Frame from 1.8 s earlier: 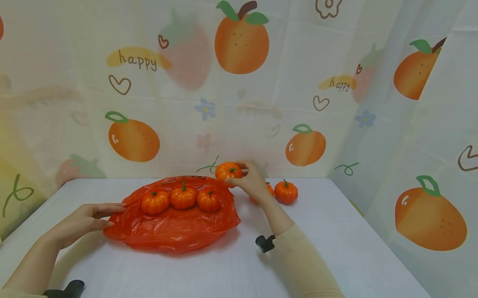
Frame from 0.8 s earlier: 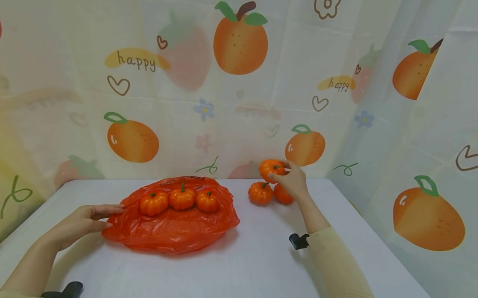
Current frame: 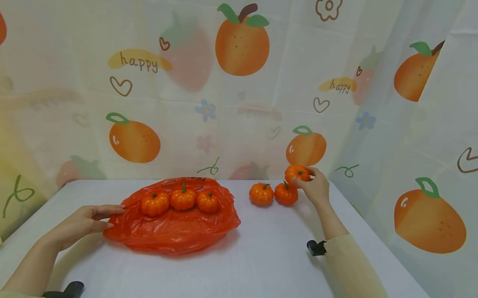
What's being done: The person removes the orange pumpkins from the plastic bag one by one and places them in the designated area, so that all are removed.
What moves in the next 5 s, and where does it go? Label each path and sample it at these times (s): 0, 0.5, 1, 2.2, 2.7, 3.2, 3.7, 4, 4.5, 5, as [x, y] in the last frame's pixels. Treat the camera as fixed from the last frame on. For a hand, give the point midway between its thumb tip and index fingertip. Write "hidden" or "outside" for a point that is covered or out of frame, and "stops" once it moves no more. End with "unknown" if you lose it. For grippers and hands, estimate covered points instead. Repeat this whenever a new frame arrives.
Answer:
small orange pumpkin: [297, 175] [306, 180] [310, 185] [311, 194] stops
right hand: [295, 172] [304, 176] [309, 181] [310, 191] [310, 190] [309, 190] [309, 189] [311, 184] [304, 177] [295, 171]

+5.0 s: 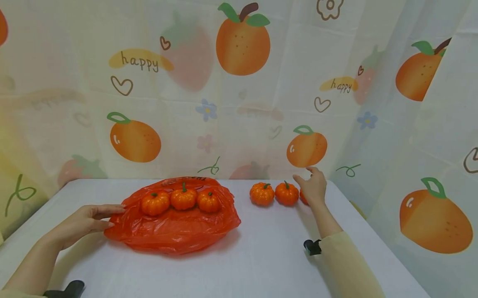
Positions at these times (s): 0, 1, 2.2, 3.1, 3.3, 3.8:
right hand: [296, 171] [255, 165] [202, 180] [173, 189] [167, 191] [158, 193]

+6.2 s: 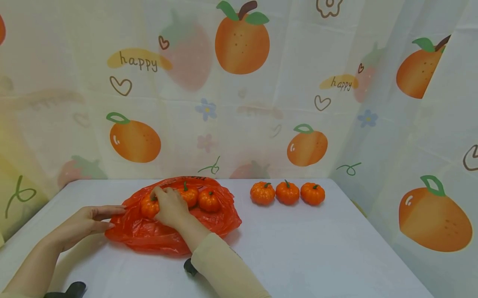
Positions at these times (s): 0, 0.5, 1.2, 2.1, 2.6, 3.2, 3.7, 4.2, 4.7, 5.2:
small orange pumpkin: [154, 206] [153, 207] [153, 206] [165, 199] [178, 190] [197, 183] [213, 181] [229, 183] [242, 187] [255, 190]
right hand: [150, 207] [149, 204] [151, 204] [162, 198] [175, 189] [194, 183] [211, 180] [226, 182] [239, 185] [254, 187]

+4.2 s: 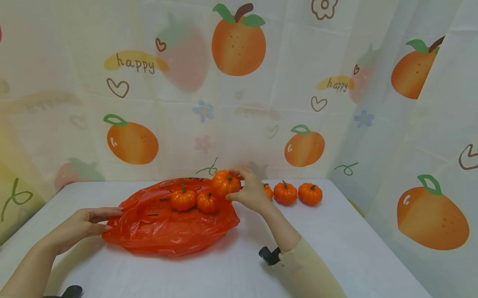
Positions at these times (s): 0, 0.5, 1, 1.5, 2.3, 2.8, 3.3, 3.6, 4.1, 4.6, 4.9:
small orange pumpkin: [226, 184] [240, 188] [253, 191] [263, 197] [269, 216] [269, 218] stops
right hand: [223, 183] [237, 186] [251, 188] [262, 196] [270, 213] [268, 215] [268, 214] [268, 214] [268, 209] [264, 201] [259, 195]

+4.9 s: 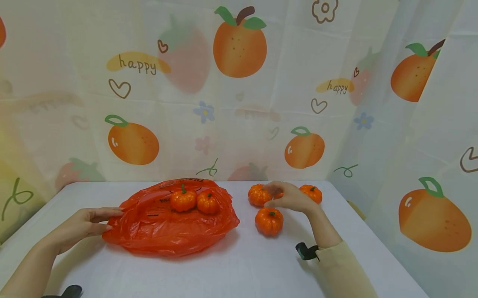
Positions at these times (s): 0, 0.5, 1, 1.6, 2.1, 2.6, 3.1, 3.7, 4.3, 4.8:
right hand: [258, 197] [249, 187] [235, 185] [221, 182] [207, 184] [193, 188] [182, 190] [173, 191] [174, 193] [176, 195]

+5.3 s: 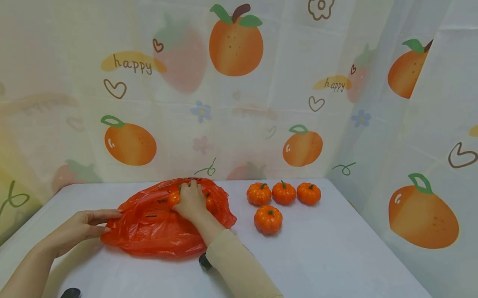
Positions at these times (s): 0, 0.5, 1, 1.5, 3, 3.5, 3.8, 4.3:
small orange pumpkin: [179, 199] [176, 201] [173, 202] [171, 202] [182, 186] [197, 177] [204, 174] [219, 174]
right hand: [173, 197] [169, 200] [166, 202] [165, 202] [179, 185] [193, 178] [200, 175] [215, 175]

